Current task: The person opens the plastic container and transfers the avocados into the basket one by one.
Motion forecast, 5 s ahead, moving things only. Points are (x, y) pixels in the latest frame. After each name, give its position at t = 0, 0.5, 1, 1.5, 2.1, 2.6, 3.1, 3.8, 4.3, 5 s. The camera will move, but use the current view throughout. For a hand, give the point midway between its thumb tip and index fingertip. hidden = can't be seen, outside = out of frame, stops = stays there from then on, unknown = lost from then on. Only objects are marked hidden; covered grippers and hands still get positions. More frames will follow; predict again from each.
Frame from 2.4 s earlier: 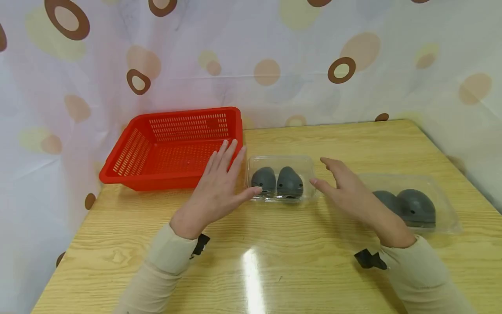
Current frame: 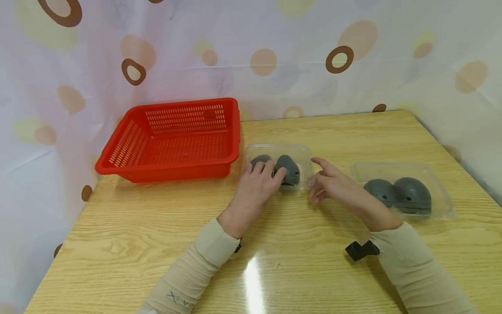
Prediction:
dark green avocado: (262, 167) (262, 167) (262, 167) (262, 167) (262, 167) (262, 167) (262, 167) (262, 167) (262, 167) (271, 178)
right hand: (315, 167) (313, 166) (316, 166) (312, 168) (312, 169) (314, 172) (318, 172) (321, 187) (309, 173) (303, 177)

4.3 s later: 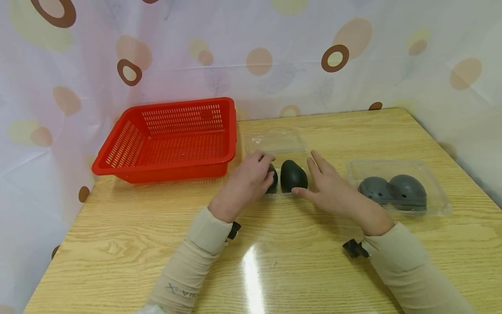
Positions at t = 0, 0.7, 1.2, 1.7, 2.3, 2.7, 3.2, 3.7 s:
dark green avocado: (268, 178) (267, 176) (268, 176) (270, 170) (258, 154) (234, 143) (210, 135) (202, 135)
left hand: (278, 165) (280, 177) (278, 178) (278, 169) (267, 154) (244, 144) (222, 135) (214, 136)

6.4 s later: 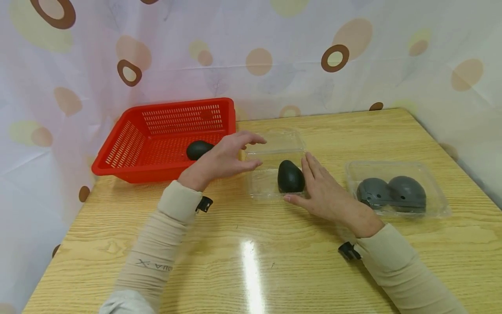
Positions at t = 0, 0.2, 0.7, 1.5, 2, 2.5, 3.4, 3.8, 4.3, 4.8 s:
dark green avocado: (291, 177) (291, 177) (291, 177) (290, 177) (286, 176) (285, 178) (278, 172) (273, 165) (267, 160) (247, 147)

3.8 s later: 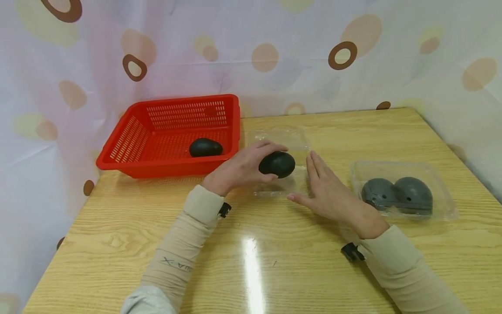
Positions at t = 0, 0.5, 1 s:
dark green avocado: (277, 164) (271, 158) (250, 144)
left hand: (286, 165) (280, 157) (262, 145)

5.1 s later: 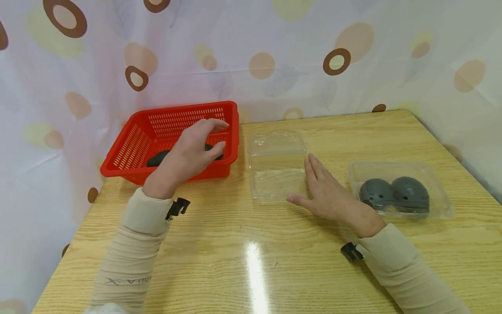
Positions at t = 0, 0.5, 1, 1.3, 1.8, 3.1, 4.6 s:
clear plastic clamshell container: (278, 168) (278, 168) (274, 165) (271, 160) (268, 153) stops
clear plastic clamshell container: (399, 189) (399, 189) (399, 189) (399, 189) (399, 189) (393, 189) (360, 179)

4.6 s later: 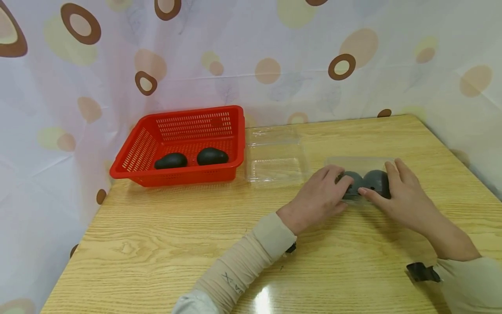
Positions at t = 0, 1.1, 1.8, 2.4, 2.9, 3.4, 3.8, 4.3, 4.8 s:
clear plastic clamshell container: (366, 182) (367, 182) (368, 182) (367, 182) (368, 181) (371, 178) (371, 174) (365, 170) (358, 171)
left hand: (350, 192) (355, 194) (359, 188) (361, 192) (363, 188) (356, 166) (362, 148) (349, 139) (360, 171)
right hand: (378, 175) (389, 183) (394, 183) (394, 182) (402, 180) (401, 182) (395, 180) (391, 180) (389, 181)

